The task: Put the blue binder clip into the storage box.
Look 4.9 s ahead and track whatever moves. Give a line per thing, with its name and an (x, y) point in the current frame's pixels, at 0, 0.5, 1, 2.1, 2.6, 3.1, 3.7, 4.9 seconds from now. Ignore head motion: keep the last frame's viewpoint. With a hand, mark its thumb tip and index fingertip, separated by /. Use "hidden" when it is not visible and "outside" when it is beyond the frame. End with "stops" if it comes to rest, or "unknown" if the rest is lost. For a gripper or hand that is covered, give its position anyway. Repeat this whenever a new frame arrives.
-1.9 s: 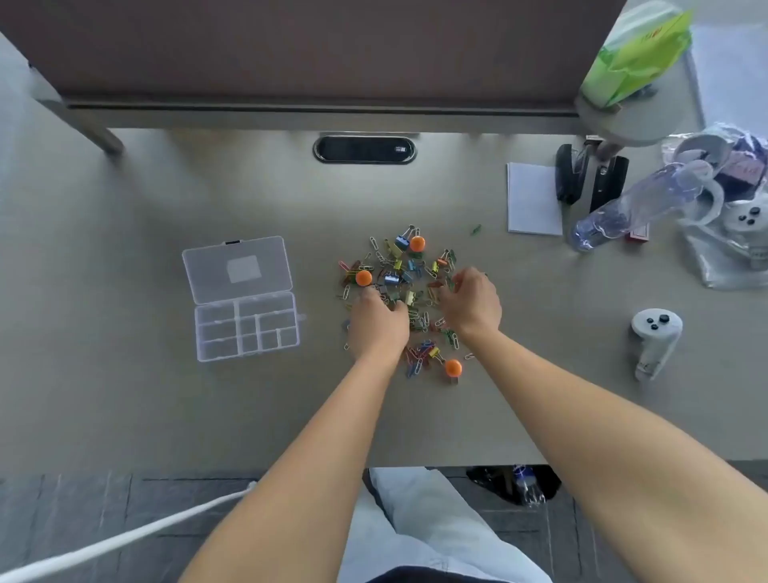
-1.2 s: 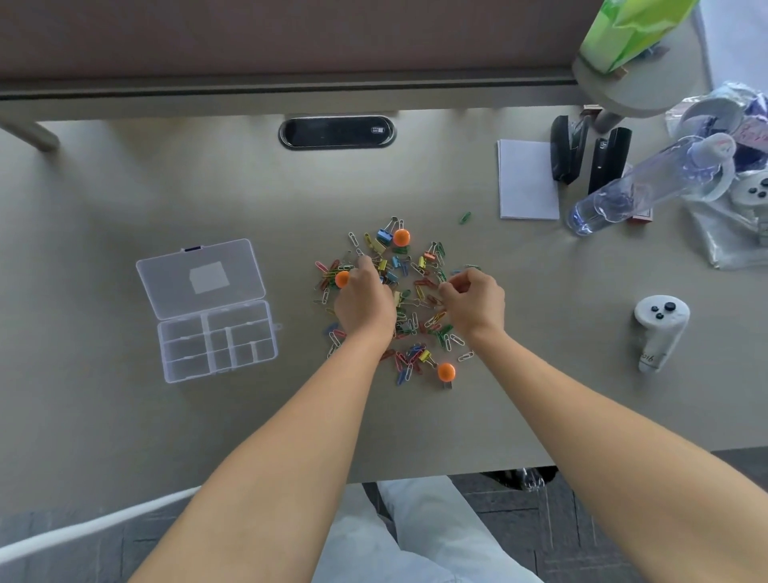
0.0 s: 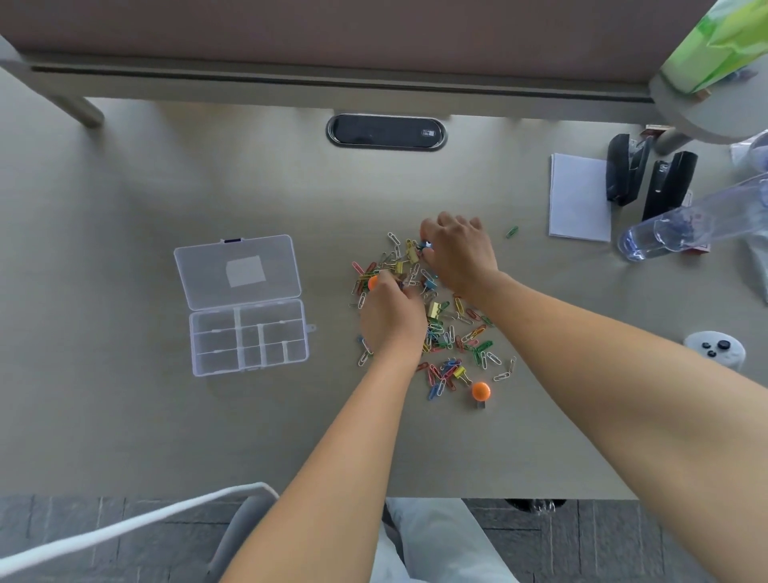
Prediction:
blue binder clip: hidden (377, 306) (363, 339) (289, 340) (290, 373) (246, 391) (258, 366) hidden
blue binder clip: (425, 245) (427, 255) (438, 289) (343, 310) (344, 340) (310, 376) (309, 363) (309, 365)
left hand: (402, 287)/(398, 290) (377, 308)/(378, 311) (368, 338)/(373, 338) (283, 346)/(290, 344) (288, 380)/(292, 375) (243, 394)/(240, 386) (255, 368)/(259, 364) (279, 365)/(285, 356)
right hand: (429, 246)/(429, 238) (423, 259)/(430, 248) (445, 297)/(439, 292) (351, 306)/(349, 302) (355, 335)/(354, 330) (317, 366)/(318, 367) (315, 355)/(316, 355) (341, 366)/(344, 374)

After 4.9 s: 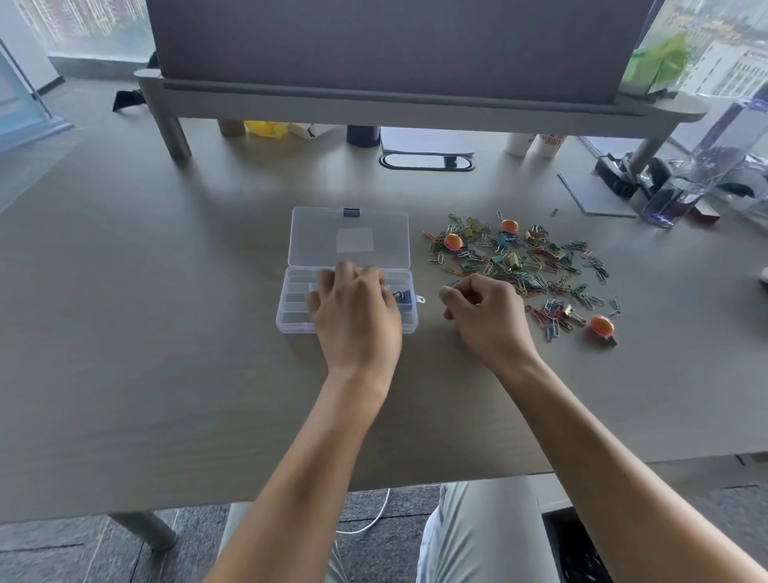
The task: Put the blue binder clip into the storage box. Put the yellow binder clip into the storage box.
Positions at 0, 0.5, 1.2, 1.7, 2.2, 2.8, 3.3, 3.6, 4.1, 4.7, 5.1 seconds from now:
large yellow binder clip: hidden hidden hidden (514, 260) (465, 243) (442, 241) (430, 249) (375, 290) (337, 298) (363, 292) (375, 298)
large yellow binder clip: hidden hidden hidden hidden hidden (488, 227) (501, 246) (451, 289) (406, 300) stops
left hand: (376, 288)/(378, 285) (403, 313)/(387, 301) (543, 303)/(517, 290) (514, 255)/(509, 252) (479, 235)/(460, 232) (457, 233)/(443, 232) (432, 248)/(426, 244) (372, 293)/(372, 294) (328, 307)/(329, 299) (356, 294)/(355, 290) (370, 300)/(362, 283)
right hand: (446, 287)/(448, 304) (468, 305)/(470, 324) (595, 331)/(599, 318) (568, 274)/(572, 264) (520, 229)/(510, 217) (488, 229)/(486, 220) (501, 253)/(500, 239) (451, 294)/(452, 281) (408, 298)/(406, 287) (417, 301)/(402, 294) (434, 303)/(423, 292)

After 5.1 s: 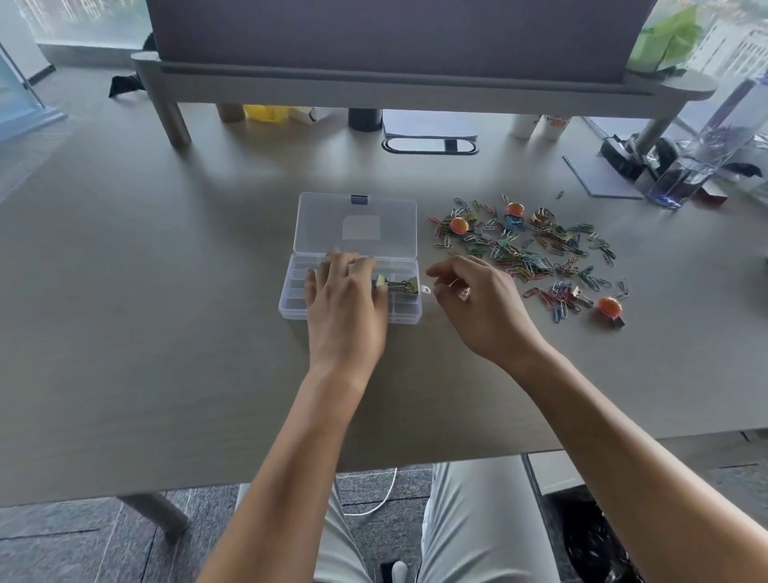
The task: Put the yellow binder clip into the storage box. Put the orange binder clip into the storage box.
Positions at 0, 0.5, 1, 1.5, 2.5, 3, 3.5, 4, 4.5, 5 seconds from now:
round orange clip: (458, 225) (458, 225) (458, 225) (458, 225) (458, 225) (466, 222) (473, 218) (480, 215) (479, 213) (436, 231)
round orange clip: (608, 308) (608, 308) (608, 308) (608, 308) (606, 280) (549, 214) (515, 194) hidden hidden hidden
round orange clip: (515, 209) (515, 209) (515, 209) (515, 209) (515, 209) (515, 209) (513, 205) (511, 201) (522, 200) (489, 233)
left hand: (378, 284)/(369, 266) (380, 318)/(388, 274) (390, 322)/(387, 275) (414, 310)/(404, 260) (537, 263)/(510, 245) (461, 225)/(454, 221) (472, 216)/(461, 214) (481, 218)/(476, 203) (484, 219)/(477, 213) (442, 238)/(434, 233)
right hand: (443, 286)/(431, 275) (429, 295)/(413, 278) (428, 305)/(408, 276) (463, 305)/(448, 277) (600, 281)/(606, 281) (541, 216)/(551, 218) (510, 197)/(519, 195) (517, 207)/(520, 195) (515, 204)/(523, 196) (482, 240)/(487, 232)

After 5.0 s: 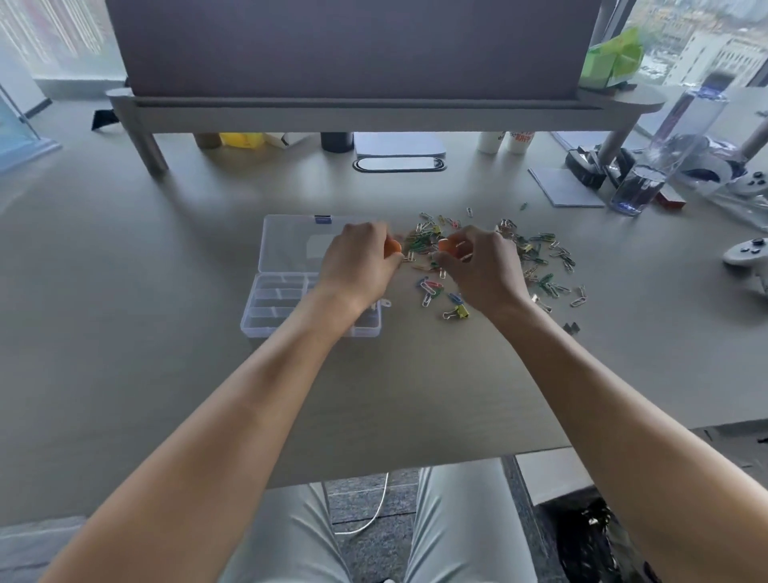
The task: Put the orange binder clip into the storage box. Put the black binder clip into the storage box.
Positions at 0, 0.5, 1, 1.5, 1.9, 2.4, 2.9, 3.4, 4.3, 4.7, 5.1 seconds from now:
round orange clip: (392, 246) (323, 266) (324, 275) (324, 283) stops
round orange clip: (446, 246) (371, 259) (364, 268) (362, 267) (344, 285) stops
small yellow binder clip: (461, 313) hidden hidden hidden hidden hidden hidden hidden hidden (475, 292) hidden
left hand: (398, 253)/(391, 249) (319, 272)/(326, 269) (323, 276)/(323, 264) (320, 284)/(318, 267) (320, 289)/(322, 267) (332, 290)/(325, 264) (464, 310)/(445, 283) (476, 329)/(460, 307) (463, 309)/(453, 299) (471, 285)/(467, 283) (461, 247)/(479, 242)
right hand: (439, 254)/(444, 245) (363, 271)/(367, 258) (357, 282)/(360, 263) (356, 281)/(354, 265) (351, 281)/(343, 268) (383, 285)/(371, 274) (521, 318)/(516, 317) (539, 334)/(536, 325) (533, 301)/(534, 299) (530, 295)/(539, 293) (559, 254)/(554, 247)

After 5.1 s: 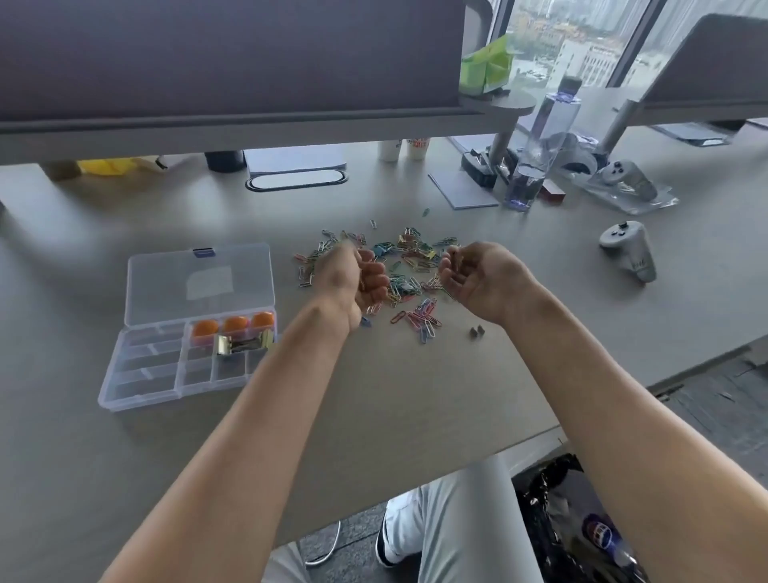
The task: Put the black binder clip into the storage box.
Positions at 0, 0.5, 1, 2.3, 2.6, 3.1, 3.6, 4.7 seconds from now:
small teal binder clip: (383, 249) (383, 249) (383, 249) (383, 249) (383, 249) (383, 249) (386, 248) (330, 238)
left hand: (357, 266)/(374, 259) (362, 263)/(377, 252) (378, 275)/(374, 262) (383, 252)/(369, 249) (378, 229)/(370, 243) (355, 216)/(365, 221) (381, 236)/(376, 237) (330, 236)/(342, 227)
right hand: (456, 260)/(449, 254) (424, 255)/(435, 255) (425, 243)/(432, 241) (403, 236)/(398, 236) (403, 240)/(399, 238) (420, 216)/(414, 221) (420, 215)/(418, 223) (422, 229)/(422, 228)

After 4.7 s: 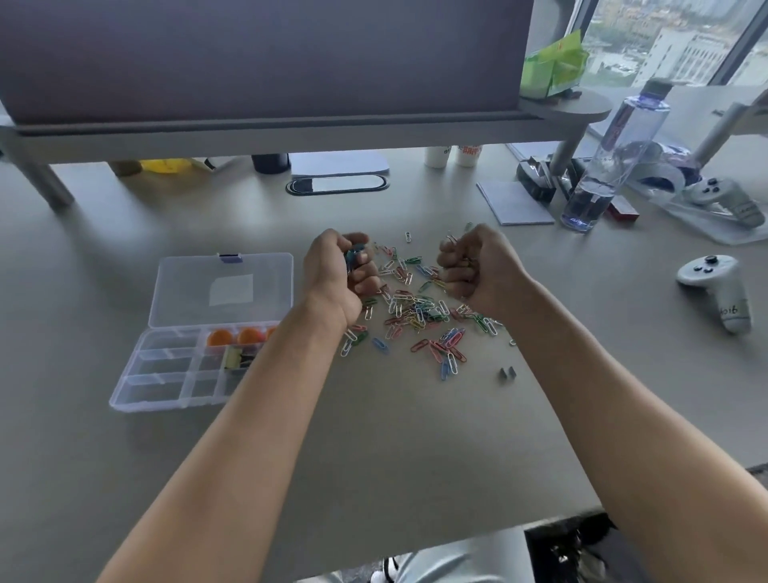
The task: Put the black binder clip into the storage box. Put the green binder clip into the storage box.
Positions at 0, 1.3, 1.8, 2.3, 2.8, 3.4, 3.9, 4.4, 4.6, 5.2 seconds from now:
small yellow binder clip: hidden hidden hidden hidden (398, 419) (406, 416) (424, 421) (307, 387) (279, 376) (269, 372)
small teal binder clip: (354, 255) hidden hidden hidden (324, 425) (327, 425) (327, 425) hidden hidden hidden
small dark binder clip: hidden hidden hidden hidden hidden (325, 463) (334, 488) (250, 482) (240, 463) (260, 441)
left hand: (353, 254)/(365, 245) (286, 282)/(307, 280) (259, 337)/(274, 336) (309, 357)/(331, 368) (310, 427)/(321, 398) (330, 464)/(328, 459) (320, 492)/(336, 460) (250, 496)/(251, 486) (234, 474)/(238, 464) (254, 449)/(254, 436)
right hand: (456, 251)/(456, 251) (368, 262)/(369, 269) (345, 346)/(354, 356) (375, 401)/(360, 380) (401, 427)/(385, 383) (411, 424)/(405, 404) (419, 423)/(423, 419) (303, 396)/(309, 387) (275, 379)/(285, 371) (266, 364)/(276, 366)

